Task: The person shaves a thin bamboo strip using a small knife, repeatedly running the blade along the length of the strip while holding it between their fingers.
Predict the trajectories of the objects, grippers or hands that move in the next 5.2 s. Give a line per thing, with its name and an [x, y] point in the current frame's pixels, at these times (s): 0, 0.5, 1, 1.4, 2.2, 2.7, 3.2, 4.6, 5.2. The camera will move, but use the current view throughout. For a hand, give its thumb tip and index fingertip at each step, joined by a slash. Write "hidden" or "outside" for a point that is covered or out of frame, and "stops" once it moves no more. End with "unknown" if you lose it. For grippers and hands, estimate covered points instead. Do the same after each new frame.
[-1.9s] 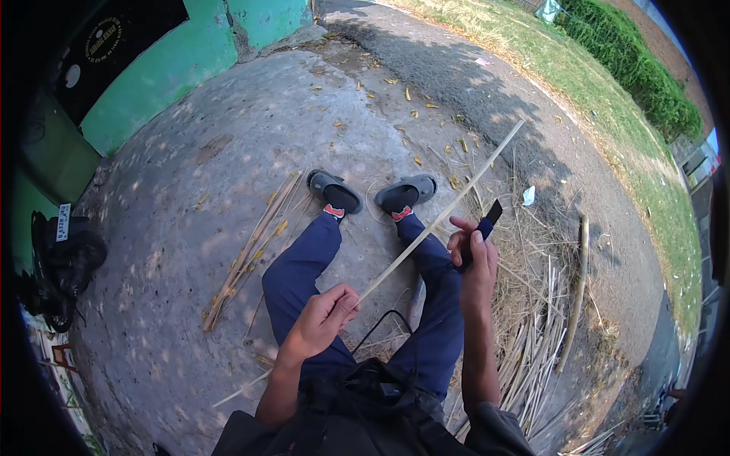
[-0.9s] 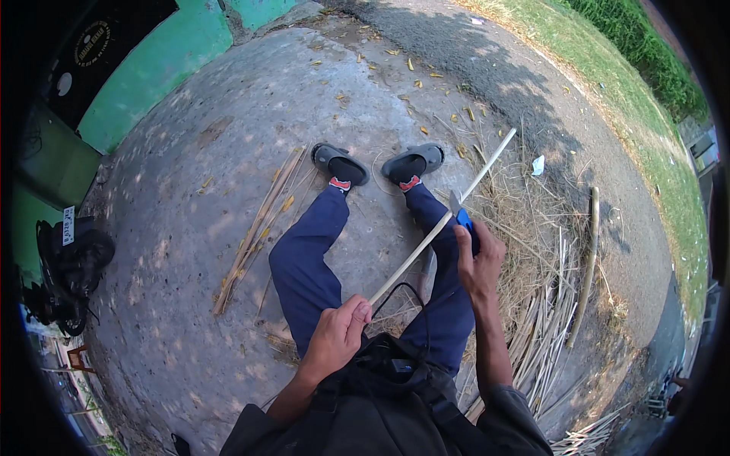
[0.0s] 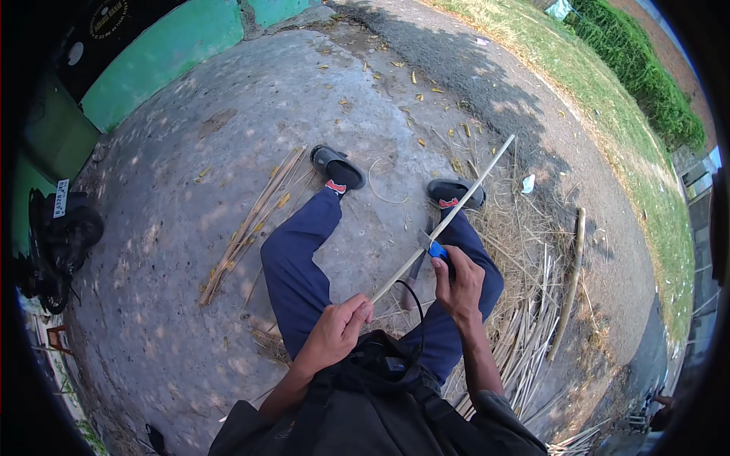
long thin bamboo strip: [395, 277] [362, 271] [411, 258] [421, 254] [454, 238] [446, 238] [405, 251] [429, 253] [422, 253]
blue-handled utility knife: [438, 251] [524, 196] [485, 218] [496, 220] [454, 254] [447, 255] [542, 216] [447, 255] [425, 266]
left hand: [369, 304]/[365, 319] [337, 299]/[334, 308] [381, 286]/[375, 295] [384, 283]/[377, 283] [427, 260]/[424, 265] [418, 264]/[409, 273] [385, 276]/[379, 283] [404, 284]/[395, 288] [390, 282]/[385, 298]
right hand: [429, 259]/[438, 252] [520, 198]/[509, 204] [464, 222]/[456, 219] [474, 222]/[465, 228] [450, 259]/[453, 250] [438, 261]/[448, 251] [541, 221]/[524, 222] [448, 254]/[456, 253] [420, 272]/[429, 266]

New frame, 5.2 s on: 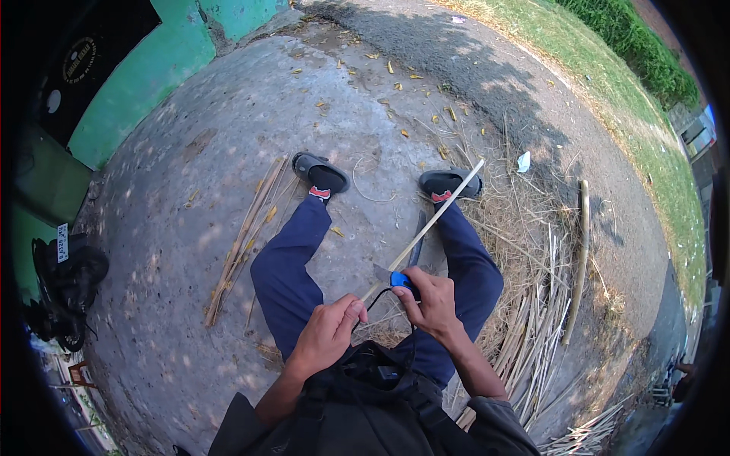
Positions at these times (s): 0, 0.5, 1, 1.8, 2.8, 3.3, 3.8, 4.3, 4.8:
long thin bamboo strip: [392, 267] [373, 274] [340, 281] [384, 270] [370, 283] [391, 277] [356, 286] [387, 282] [391, 315]
blue-handled utility knife: [399, 279] [432, 216] [543, 209] [419, 280] [429, 271] [404, 290] [518, 213] [403, 295] [524, 264]
left hand: [358, 302]/[358, 318] [353, 300]/[349, 315] [319, 311]/[321, 326] [361, 292]/[368, 299] [345, 309]/[350, 310] [355, 317]/[361, 315] [333, 314]/[339, 320] [356, 319]/[360, 326] [361, 339]/[362, 342]
right hand: [394, 287]/[404, 278] [427, 223]/[438, 224] [560, 203]/[540, 194] [412, 284]/[418, 272] [427, 274]/[437, 265] [397, 299]/[408, 287] [516, 217]/[505, 223] [396, 305]/[407, 293] [518, 270]/[508, 273]

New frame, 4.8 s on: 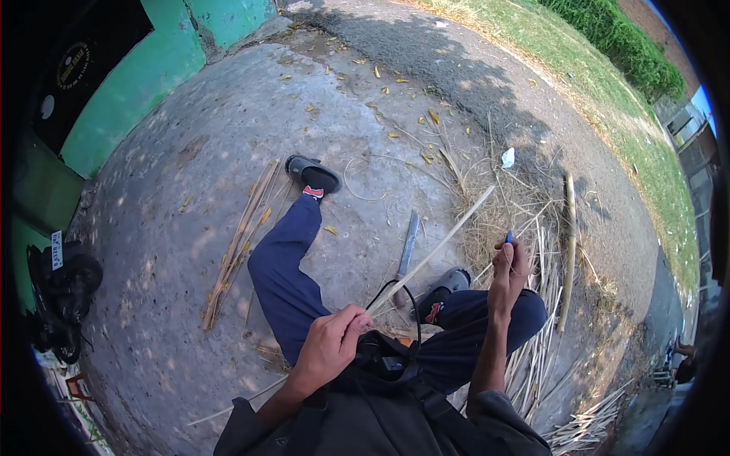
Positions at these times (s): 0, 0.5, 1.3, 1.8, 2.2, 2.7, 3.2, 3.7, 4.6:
long thin bamboo strip: [390, 292] [394, 277] [380, 253] [394, 230] [416, 220] [413, 225] [402, 235] [400, 244] [394, 239]
blue-handled utility knife: [510, 239] [433, 257] [469, 179] [496, 164] [435, 227] [432, 229] [431, 238] [484, 172] [415, 241]
left hand: [363, 316]/[365, 320] [368, 304]/[369, 301] [360, 276]/[357, 277] [373, 259]/[380, 259] [388, 261]/[394, 256] [385, 262]/[390, 257] [376, 271]/[381, 275] [378, 273]/[382, 278] [370, 274]/[372, 271]
right hand: [505, 245]/[496, 249] [423, 265]/[433, 258] [448, 173]/[440, 177] [487, 163]/[471, 157] [424, 240]/[440, 226] [423, 241]/[443, 229] [428, 243]/[445, 234] [477, 183]/[485, 193] [408, 252]/[427, 242]

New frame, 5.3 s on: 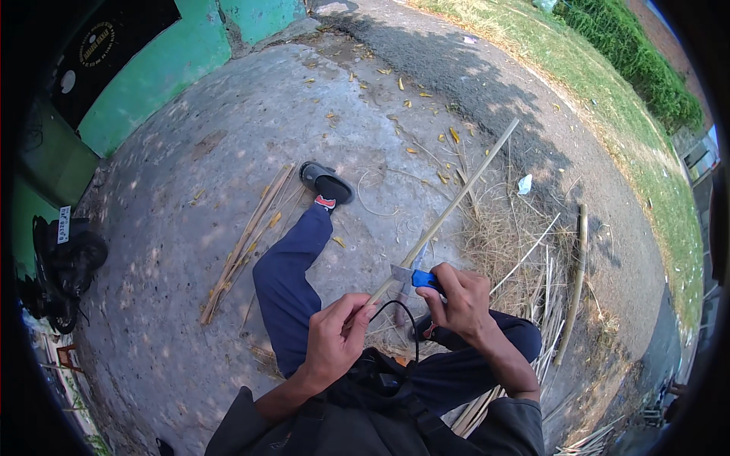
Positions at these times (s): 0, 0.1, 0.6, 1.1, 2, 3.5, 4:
long thin bamboo strip: [400, 269] [399, 269] [384, 278] [353, 282] [379, 226] [375, 257] [366, 242]
blue-handled utility knife: [423, 279] [426, 274] [553, 201] [379, 272] [442, 205] [449, 189] [404, 233]
left hand: [369, 306]/[370, 303] [368, 307]/[370, 304] [356, 311]/[358, 311] [329, 336]/[339, 321] [367, 242]/[378, 257] [361, 273]/[363, 292] [357, 261]/[362, 276]
right hand: [414, 290]/[436, 282] [417, 286]/[439, 278] [552, 209]/[535, 218] [367, 288]/[388, 272] [427, 214]/[437, 206] [436, 199]/[446, 198] [402, 237]/[411, 228]

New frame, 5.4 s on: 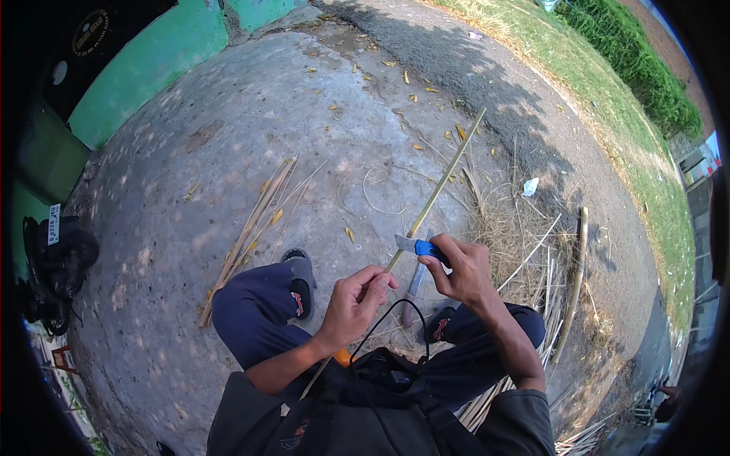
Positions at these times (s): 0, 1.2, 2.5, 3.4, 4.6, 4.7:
long thin bamboo strip: [397, 255] [399, 277] [387, 272] [397, 269] [479, 259] [476, 255]
blue-handled utility knife: [425, 249] [549, 180] [492, 192] [429, 246] [494, 264] [492, 260]
left hand: [386, 278]/[393, 286] [390, 293]/[391, 305] [380, 277]/[385, 296] [386, 282]/[388, 302] [471, 274]/[471, 290] [467, 275]/[466, 286]
right hand: [419, 258]/[431, 248] [537, 182]/[530, 191] [486, 197]/[487, 198] [426, 252]/[436, 244] [489, 273]/[499, 263] [486, 270]/[496, 261]

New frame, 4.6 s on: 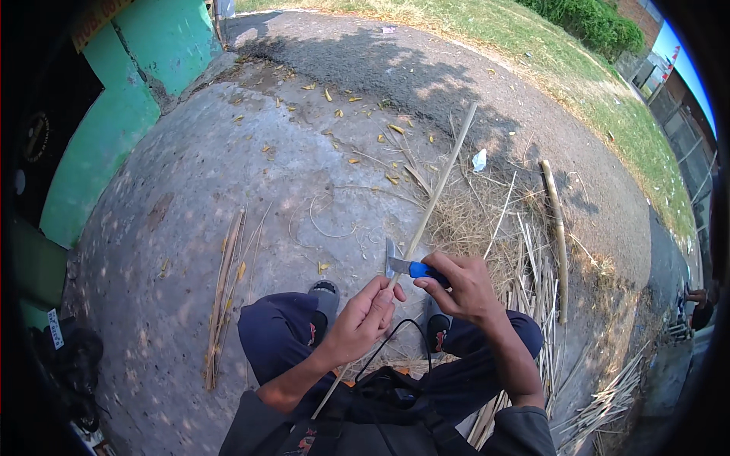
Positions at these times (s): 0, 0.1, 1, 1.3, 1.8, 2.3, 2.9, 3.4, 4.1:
long thin bamboo strip: [398, 271] [396, 268] [381, 268] [387, 277] [394, 306] [375, 271] [391, 277] [395, 298] [389, 278]
blue-handled utility knife: [421, 270] [417, 267] [403, 260] [426, 240] [527, 179] [410, 262] [414, 264] [513, 195] [413, 268]
left hand: [391, 290]/[399, 305] [389, 292]/[395, 302] [373, 288]/[380, 300] [386, 289]/[389, 301] [387, 317]/[389, 328] [369, 286]/[382, 295] [388, 293]/[394, 296] [393, 311]/[399, 316] [386, 297]/[391, 307]
right hand: [416, 282]/[428, 267] [412, 279]/[424, 266] [396, 274]/[408, 262] [427, 242]/[436, 235] [525, 173]/[516, 188] [404, 277]/[412, 260] [411, 271]/[420, 259] [511, 202]/[505, 207] [404, 277]/[415, 265]

